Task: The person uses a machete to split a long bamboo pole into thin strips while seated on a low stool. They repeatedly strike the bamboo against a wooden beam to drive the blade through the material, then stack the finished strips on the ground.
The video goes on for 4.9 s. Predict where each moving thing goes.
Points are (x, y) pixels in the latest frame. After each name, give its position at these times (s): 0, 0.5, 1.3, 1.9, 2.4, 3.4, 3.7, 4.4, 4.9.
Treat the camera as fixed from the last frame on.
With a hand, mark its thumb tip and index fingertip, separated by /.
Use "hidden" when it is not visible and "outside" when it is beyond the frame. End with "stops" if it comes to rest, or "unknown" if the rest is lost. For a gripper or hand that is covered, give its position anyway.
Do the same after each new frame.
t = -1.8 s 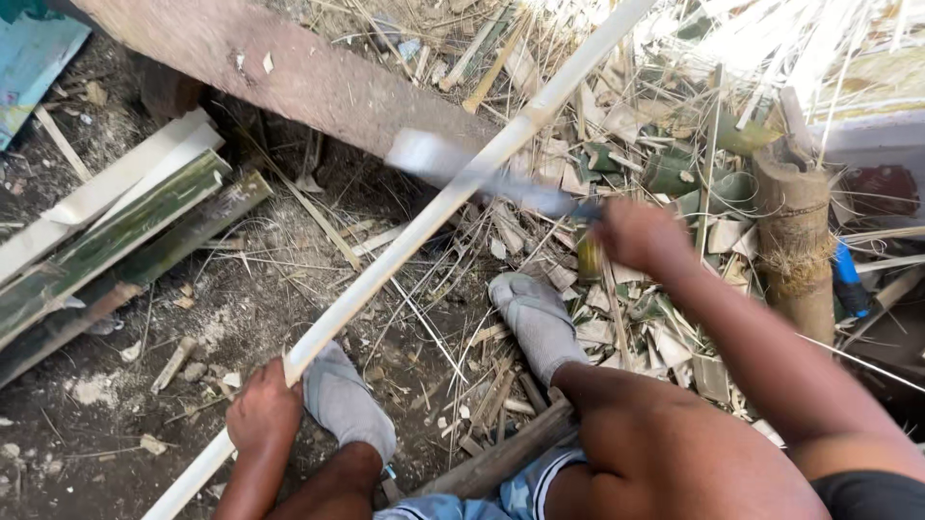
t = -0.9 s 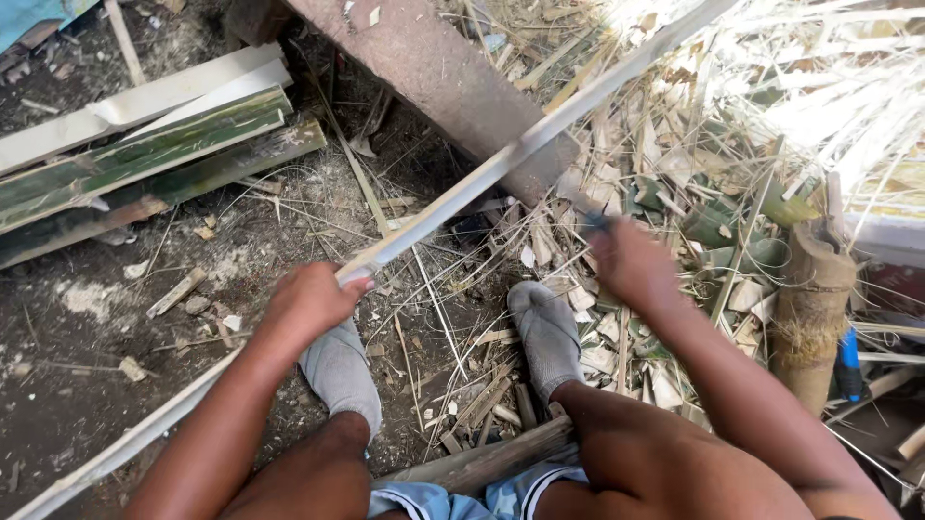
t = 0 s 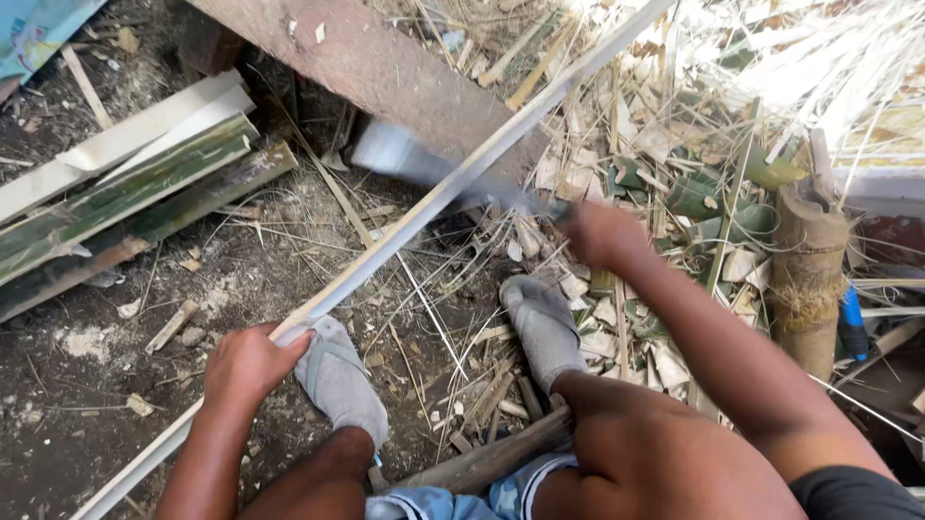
machete with dark blue handle: (474, 183) (784, 51) (525, 168) (544, 152) (680, 118) (533, 155) (604, 80) (635, 78) (602, 117)
long green bamboo strip with pale inner face: (361, 267) (363, 262) (354, 297) (354, 279) (353, 282) (335, 294) (332, 291) (335, 303) (332, 306)
left hand: (310, 337)/(286, 332) (307, 338)/(279, 340) (297, 356)/(296, 338) (266, 366)/(258, 344) (288, 373)/(247, 339) (339, 304)/(325, 290) (343, 306)/(324, 290) (335, 313)/(334, 297) (340, 319)/(329, 297)
right hand: (571, 218)/(579, 219) (733, 111)/(740, 122) (558, 237)/(578, 233) (603, 197)/(625, 195) (697, 182)/(714, 178) (576, 213)/(602, 208) (593, 189)/(616, 190) (616, 187)/(636, 193) (637, 184)/(660, 188)

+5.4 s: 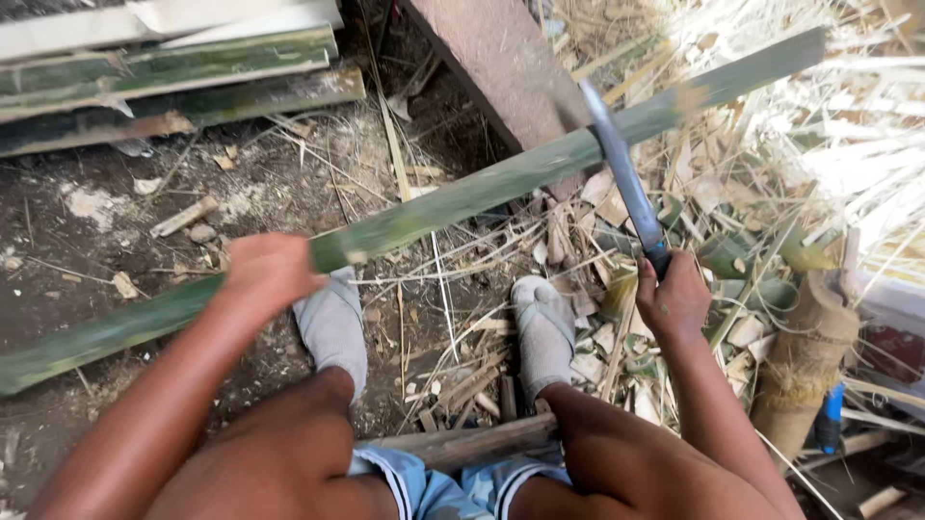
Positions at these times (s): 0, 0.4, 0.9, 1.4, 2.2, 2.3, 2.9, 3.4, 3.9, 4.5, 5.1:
machete with dark blue handle: (624, 176) (641, 152) (585, 141) (513, 193) (509, 196) (684, 141) (499, 228) (552, 181) (662, 142) (479, 238) (797, 164)
long green bamboo strip with pale inner face: (390, 228) (438, 192) (453, 203) (455, 201) (432, 217) (429, 213) (443, 212) (438, 216) (443, 197) (443, 208) (447, 209)
left hand: (327, 277)/(305, 249) (354, 252)/(334, 222) (407, 240)/(385, 223) (412, 241)/(389, 217) (374, 255)/(354, 237) (373, 252)/(353, 236) (379, 246)/(363, 232) (377, 258)/(363, 240) (364, 249)/(356, 246) (351, 241)/(351, 240) (358, 240)/(352, 234)
right hand: (642, 260)/(666, 257) (649, 240)/(673, 234) (583, 242)/(605, 242) (602, 245)/(616, 247) (598, 245)/(618, 240) (646, 215)/(664, 228) (589, 254)/(614, 249) (618, 245)/(629, 248) (646, 237)/(668, 231) (577, 273)/(597, 270) (761, 195)/(774, 204)

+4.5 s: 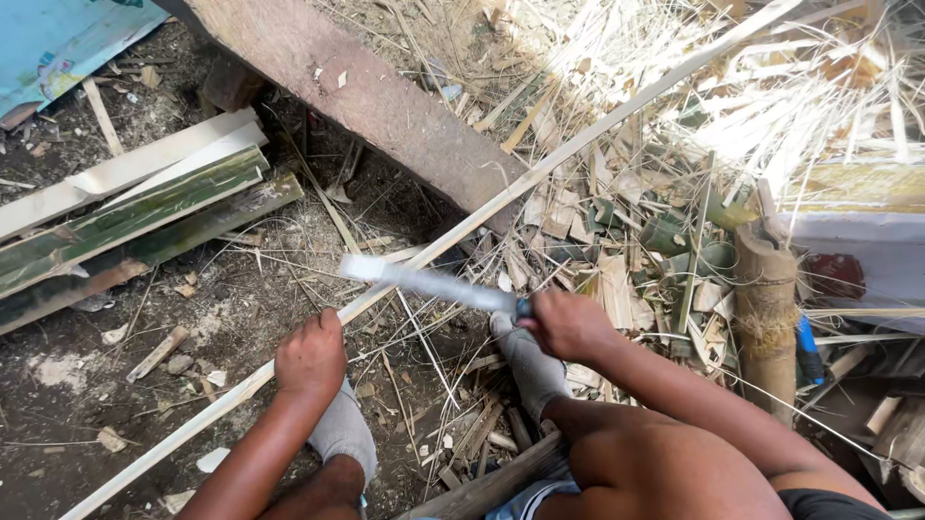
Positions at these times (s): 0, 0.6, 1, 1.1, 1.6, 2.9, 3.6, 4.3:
machete with dark blue handle: (445, 287) (693, 142) (603, 180) (567, 204) (550, 185) (545, 192) (523, 238) (653, 143)
long green bamboo strip with pale inner face: (405, 270) (410, 270) (370, 272) (376, 271) (313, 311) (377, 283) (375, 291) (382, 284)
left hand: (328, 327)/(328, 326) (334, 324)/(327, 321) (281, 357)/(250, 327) (283, 353)/(256, 330) (330, 344)/(292, 305) (381, 319)/(349, 300) (372, 319)/(351, 296) (343, 344)/(333, 329)
right hand: (542, 292)/(559, 284) (674, 176)/(689, 180) (627, 243)/(642, 247) (605, 268)/(623, 267) (592, 248)/(607, 237) (578, 240)/(587, 238) (575, 254)/(588, 250) (626, 226)/(643, 233)

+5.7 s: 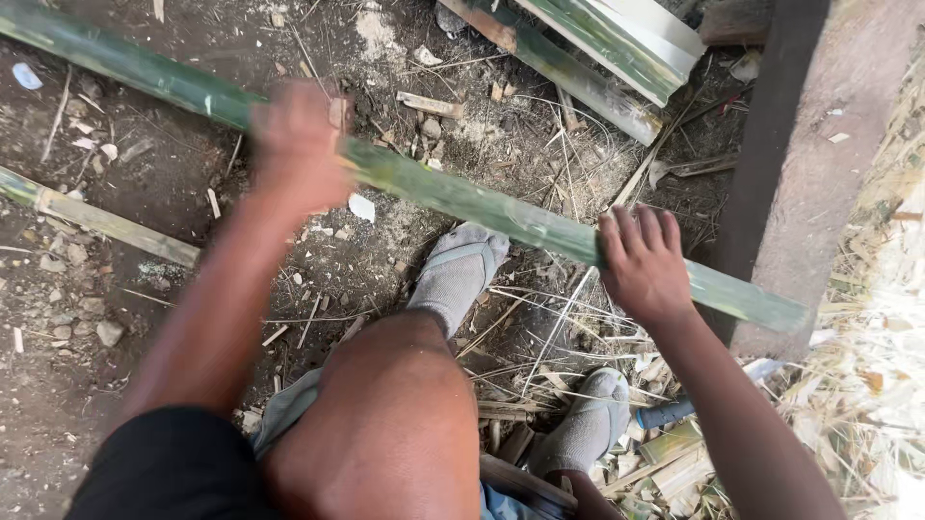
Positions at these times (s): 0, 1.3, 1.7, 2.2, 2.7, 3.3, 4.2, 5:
machete with dark blue handle: (701, 400) hidden hidden hidden hidden (743, 380) (735, 379) (740, 359)
long green bamboo strip with pale inner face: (369, 163) (49, 119) (12, 145) (12, 145) (12, 145) hidden hidden hidden
long bamboo strip with white inner face and jagged node: (585, 32) (585, 32) (585, 32) outside (418, 84) (657, 184) (704, 307) (744, 323)
left hand: (329, 180)/(318, 130) (224, 186)/(232, 172) (287, 135)/(282, 115) (494, 18)/(502, 2) (684, 283)/(709, 258) (490, 98)/(508, 25) (487, 251)/(481, 183) (592, 298)/(573, 245)
right hand: (599, 257)/(611, 214) (451, 235)/(458, 199) (567, 238)/(572, 209) (656, 259)/(657, 231) (706, 354)/(730, 308) (693, 424)/(724, 416) (680, 406)/(691, 416) (719, 452)/(748, 456)

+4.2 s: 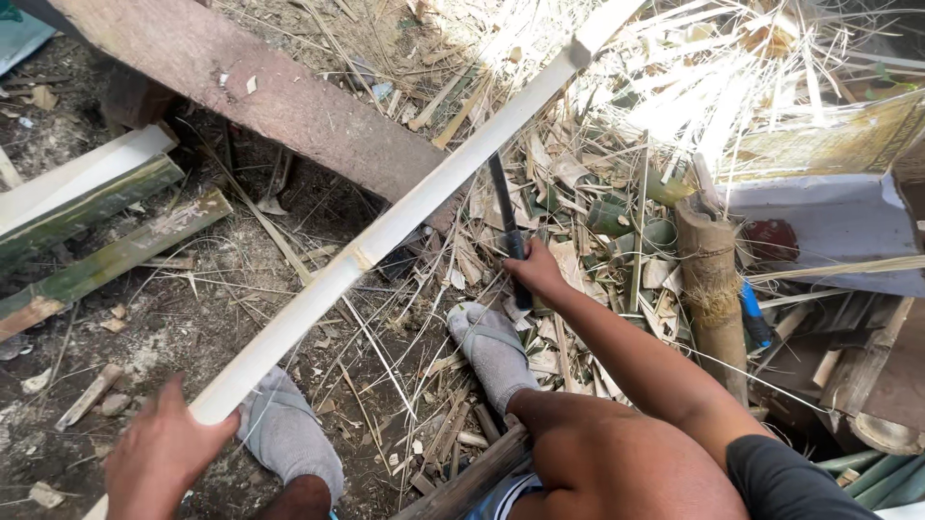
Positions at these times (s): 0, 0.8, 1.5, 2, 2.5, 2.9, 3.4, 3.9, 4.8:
machete with dark blue handle: (504, 202) (473, 202) (408, 232) (411, 241) (378, 291) (472, 143) (487, 133) (431, 214) (408, 235)
long bamboo strip with white inner face and jagged node: (397, 224) (364, 237) (383, 212) (387, 211) (390, 221) (380, 231) (385, 228) (371, 249) (365, 256)
left hand: (234, 416)/(168, 392) (286, 363)/(239, 352) (314, 334)/(290, 327) (305, 350)/(280, 342) (316, 351)/(290, 338) (299, 368)/(270, 359) (289, 395)/(226, 346) (297, 370)/(263, 361) (290, 392)/(255, 382)
right hand: (507, 262)/(522, 254) (540, 263)/(553, 239) (484, 271)/(495, 262) (488, 266)/(493, 258) (484, 278)/(491, 270) (507, 230)/(517, 228) (522, 208)/(539, 206) (495, 241)/(499, 235) (506, 257)/(510, 252)

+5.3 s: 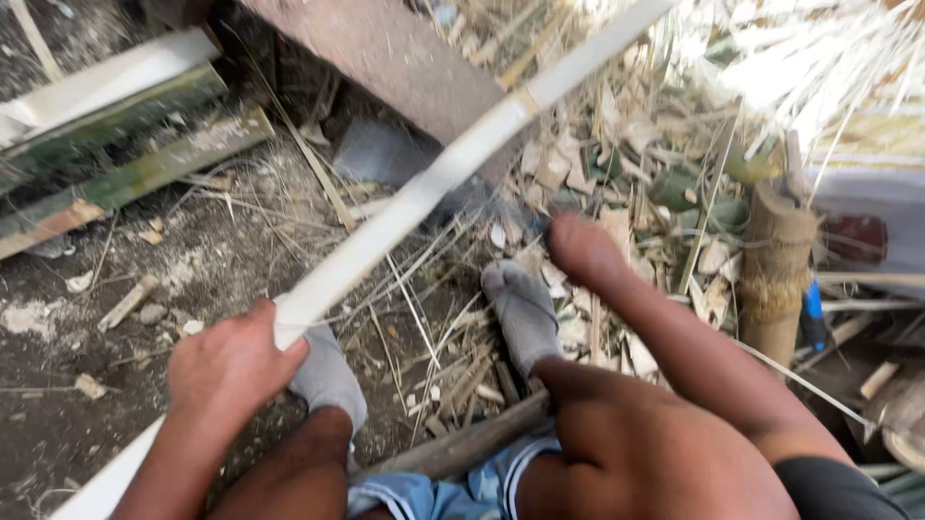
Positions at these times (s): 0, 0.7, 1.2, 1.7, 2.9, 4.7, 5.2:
machete with dark blue handle: (455, 192) (513, 160) (451, 173) (487, 162) (464, 145) (455, 166) (442, 166)
long bamboo strip with white inner face and jagged node: (405, 214) (383, 219) (395, 193) (393, 212) (404, 208) hidden (407, 200)
left hand: (298, 343)/(267, 327) (253, 367)/(217, 348) (322, 287)/(289, 271) (306, 314)/(277, 306) (307, 312)/(282, 306) unknown
right hand: (558, 238)/(564, 231) (571, 207)/(579, 202) (532, 245)/(544, 224) (548, 228)/(561, 217) (512, 227)/(535, 222) (506, 251)/(511, 225) (521, 239)/(537, 213)

